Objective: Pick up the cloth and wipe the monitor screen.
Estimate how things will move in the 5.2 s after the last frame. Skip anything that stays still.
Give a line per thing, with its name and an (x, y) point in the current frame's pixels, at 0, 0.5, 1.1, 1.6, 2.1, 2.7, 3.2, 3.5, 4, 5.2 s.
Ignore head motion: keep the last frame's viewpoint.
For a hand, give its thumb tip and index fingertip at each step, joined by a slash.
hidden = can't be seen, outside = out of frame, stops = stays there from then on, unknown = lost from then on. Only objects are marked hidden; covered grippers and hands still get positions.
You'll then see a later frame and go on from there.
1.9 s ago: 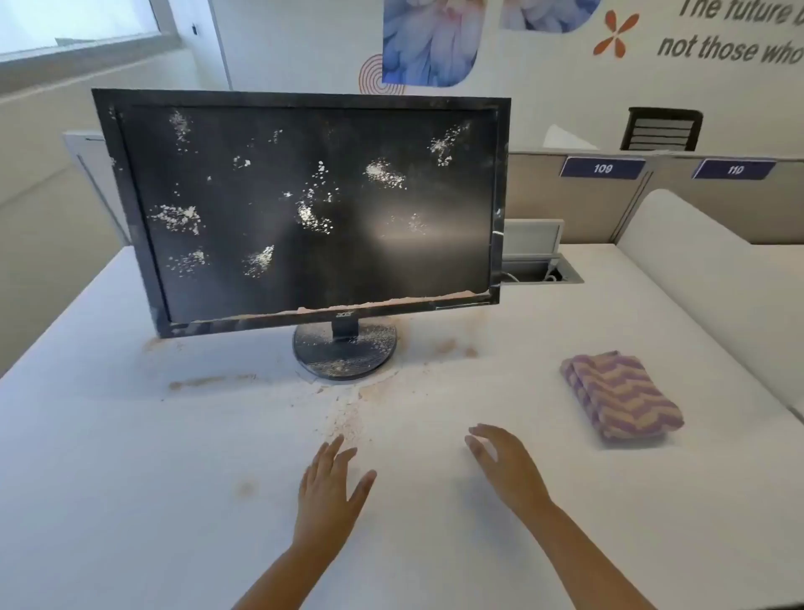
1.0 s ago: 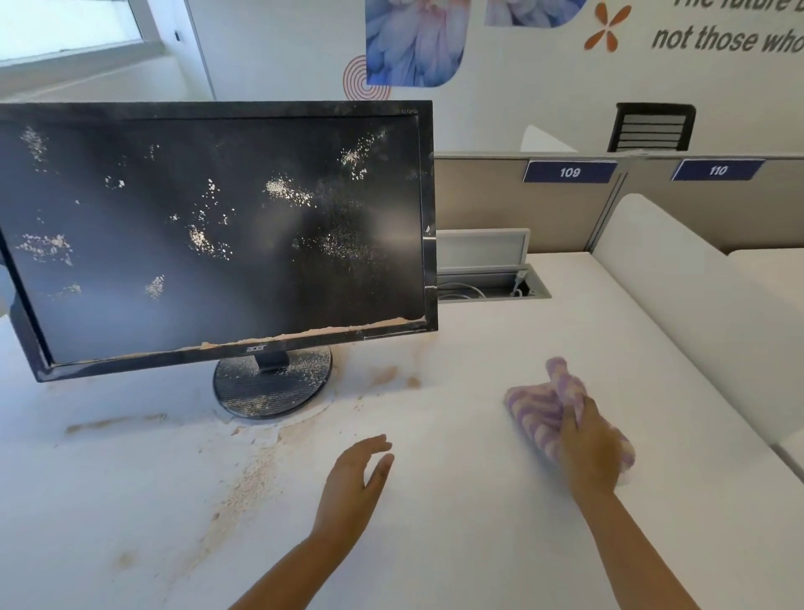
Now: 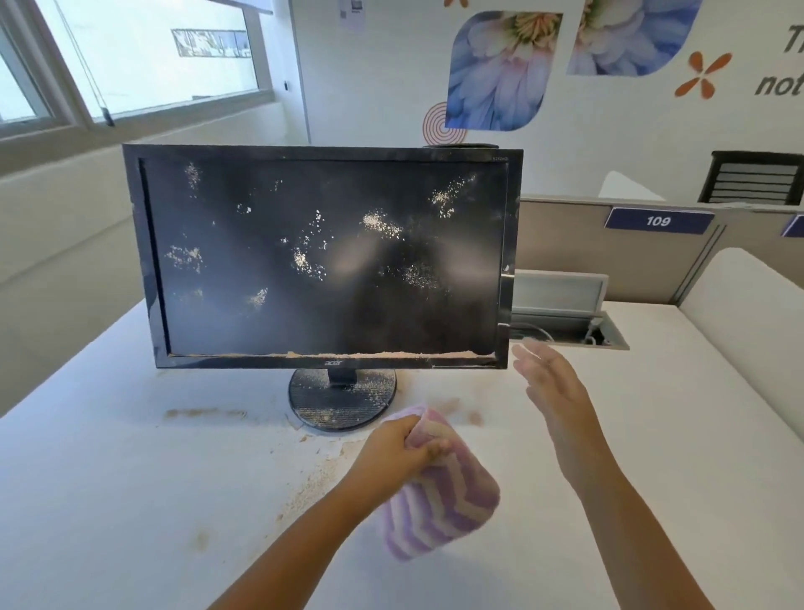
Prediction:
purple and white zigzag cloth: (440, 484) (329, 433) (325, 272) (202, 141) (155, 138) (214, 150) (281, 153) (327, 159) (390, 176) (507, 211)
left hand: (449, 437)/(444, 444) (389, 432)/(407, 404) (223, 346)/(221, 321) (102, 180)/(127, 184) (137, 168)/(138, 149) (134, 159)/(152, 152) (134, 155)/(154, 151) (135, 154)/(154, 153) (134, 153)/(153, 153) (132, 153)/(148, 157)
right hand: (516, 357)/(506, 339) (400, 381)/(378, 395) (357, 268)/(399, 240) (233, 114)/(195, 48) (108, 146)/(113, 137) (166, 156)/(167, 134) (247, 157)/(246, 141) (294, 158)/(291, 142) (369, 162)/(362, 143) (499, 161)/(509, 146)

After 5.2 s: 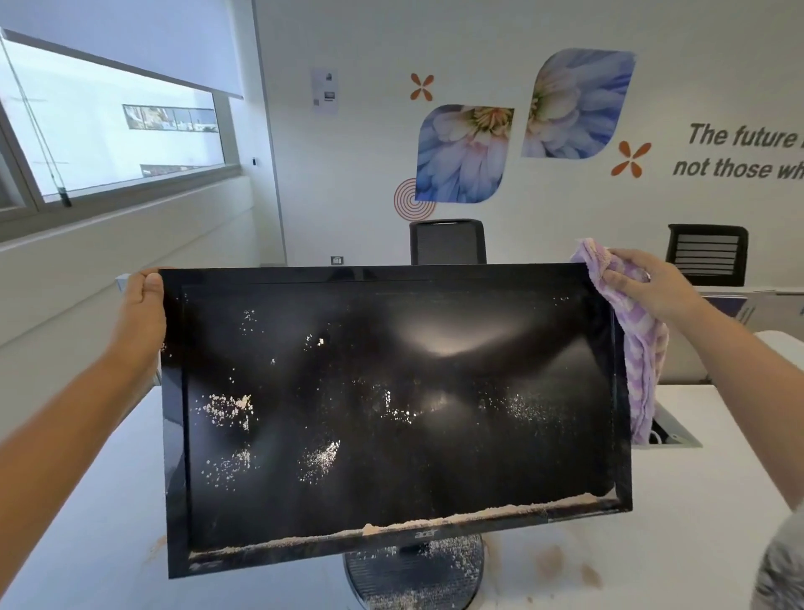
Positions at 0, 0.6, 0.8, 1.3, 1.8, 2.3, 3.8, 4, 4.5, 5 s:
purple and white zigzag cloth: (636, 333) (633, 341) (631, 350) (634, 453) (634, 550) (646, 597) (620, 601) outside outside outside
black Acer monitor: (408, 406) (404, 406) (403, 405) (398, 406) (398, 406) (396, 406) (389, 409) stops
right hand: (602, 273)/(603, 255) (608, 277)/(617, 250) (610, 286)/(623, 257) (616, 395)/(620, 374) (624, 488)/(636, 468) (642, 513)/(650, 488) (558, 497)/(558, 500) (504, 514)/(507, 520) (406, 537)/(409, 529) (413, 535)/(412, 519)

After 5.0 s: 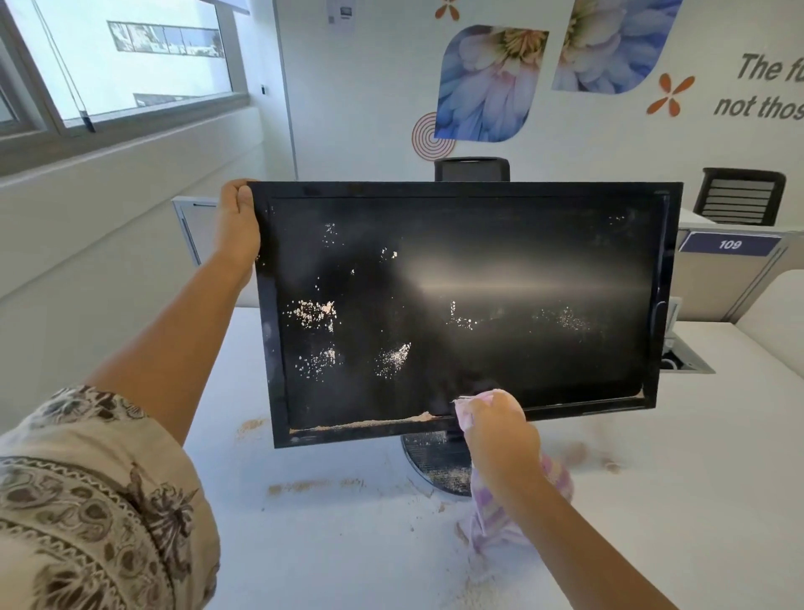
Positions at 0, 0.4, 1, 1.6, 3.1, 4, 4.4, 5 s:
purple and white zigzag cloth: (505, 478) (472, 482) (422, 489) (403, 487) (319, 484) (330, 534) (333, 543) (353, 515)

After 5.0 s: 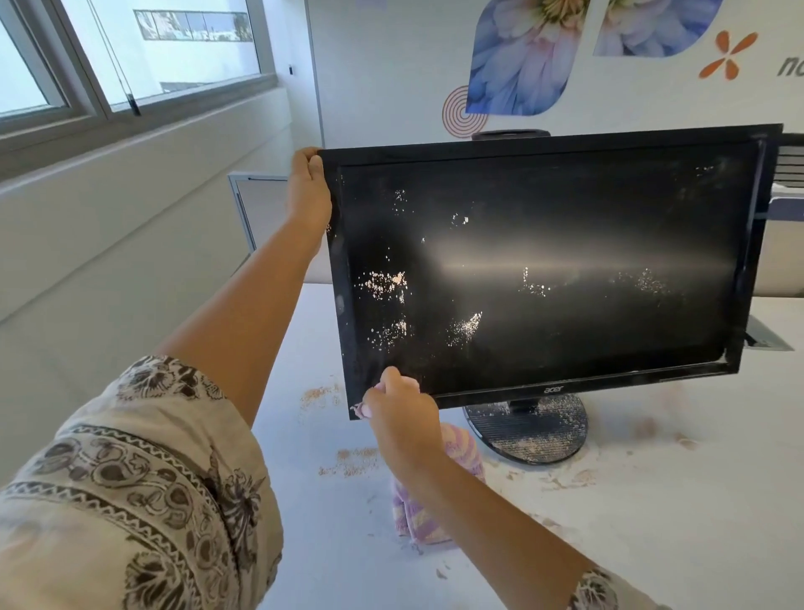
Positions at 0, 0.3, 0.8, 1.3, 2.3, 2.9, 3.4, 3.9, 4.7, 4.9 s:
purple and white zigzag cloth: (430, 478) (425, 452) (334, 253) (340, 293) (375, 447) (484, 415) (497, 426) (490, 385) outside (351, 126)
black Acer monitor: (544, 267) (551, 272) (558, 271) (552, 272) (556, 270) (566, 272) (566, 272) (566, 272) (558, 280) (555, 281)
left hand: (307, 158)/(321, 154) (321, 152)/(335, 150) (329, 155)/(337, 154) (334, 165)/(339, 158) (326, 157)/(332, 158) (347, 281)/(348, 280) (502, 412)/(505, 396) (505, 337)/(513, 334) (349, 238)/(332, 231) (362, 252)/(346, 239)
right hand: (380, 412)/(377, 406) (358, 351)/(350, 343) (348, 122)/(358, 86) (328, 196)/(331, 148) (357, 465)/(338, 416) (471, 315)/(472, 296) (529, 314)/(529, 267) (482, 425)/(489, 308) (407, 13)/outside (368, 138)/(357, 106)

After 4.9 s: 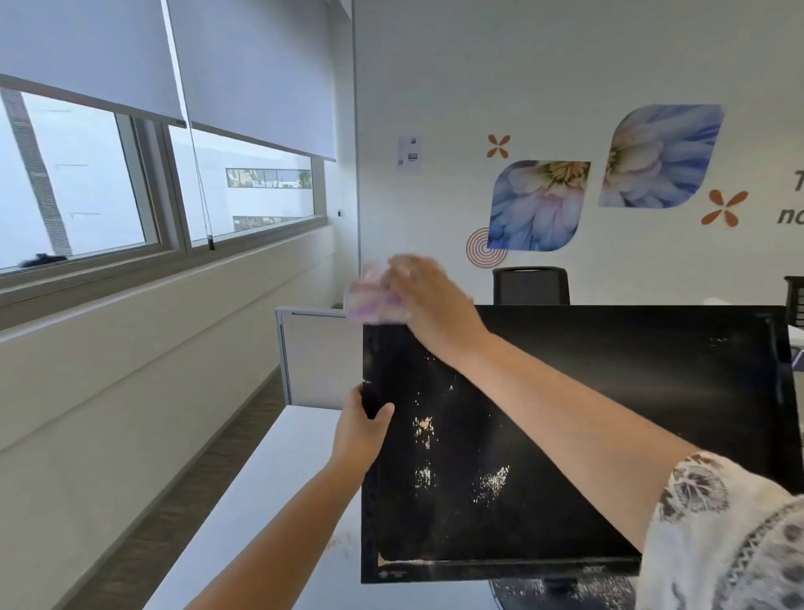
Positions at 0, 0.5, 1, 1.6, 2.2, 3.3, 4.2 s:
purple and white zigzag cloth: (383, 296) (389, 313) (521, 310) (653, 306) (750, 311) (717, 548) (667, 419)
black Acer monitor: (578, 438) (575, 437) (577, 437) (560, 435) (552, 433) (552, 434) (562, 439)
right hand: (397, 305)/(390, 280) (379, 327)/(384, 282) (506, 324)/(512, 282) (639, 322)/(645, 287) (731, 331)/(748, 307) (680, 555)/(702, 517) (706, 394)/(726, 388)

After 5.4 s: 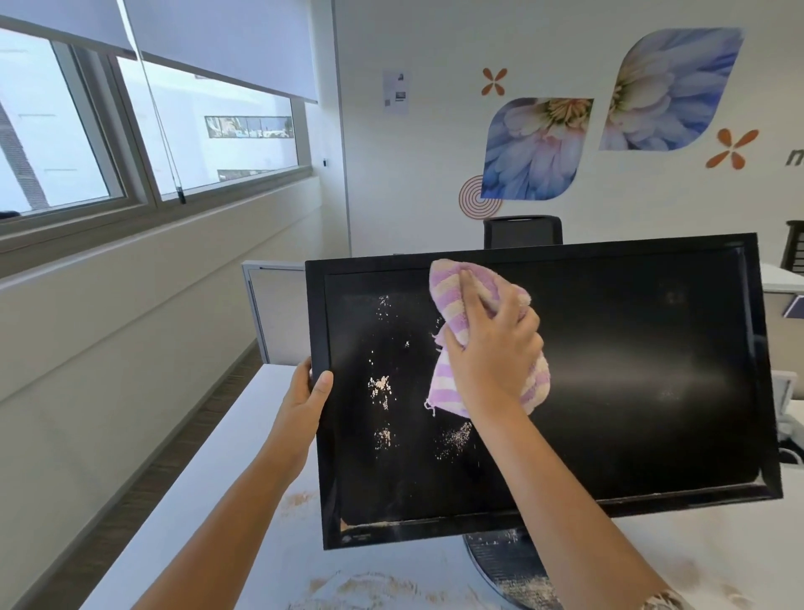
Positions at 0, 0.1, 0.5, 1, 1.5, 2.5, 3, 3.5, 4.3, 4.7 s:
purple and white zigzag cloth: (482, 340) (469, 339) (420, 363) (454, 458) (431, 477) (554, 416) (545, 380) (452, 508) (494, 497) (441, 456)
left hand: (328, 371)/(323, 356) (331, 368)/(325, 351) (333, 366)/(325, 346) (334, 366)/(321, 345) (328, 372)/(322, 351) (326, 375)/(323, 353) (327, 377)/(324, 353) (326, 378)/(327, 354) (315, 392)/(318, 387) (314, 391)/(326, 407)
right hand: (445, 331)/(468, 281) (428, 336)/(448, 281) (387, 370)/(372, 315) (413, 426)/(399, 393) (374, 487)/(359, 437) (533, 428)/(527, 376) (524, 370)/(529, 328) (426, 598)/(402, 525) (470, 491)/(479, 437) (422, 452)/(412, 413)

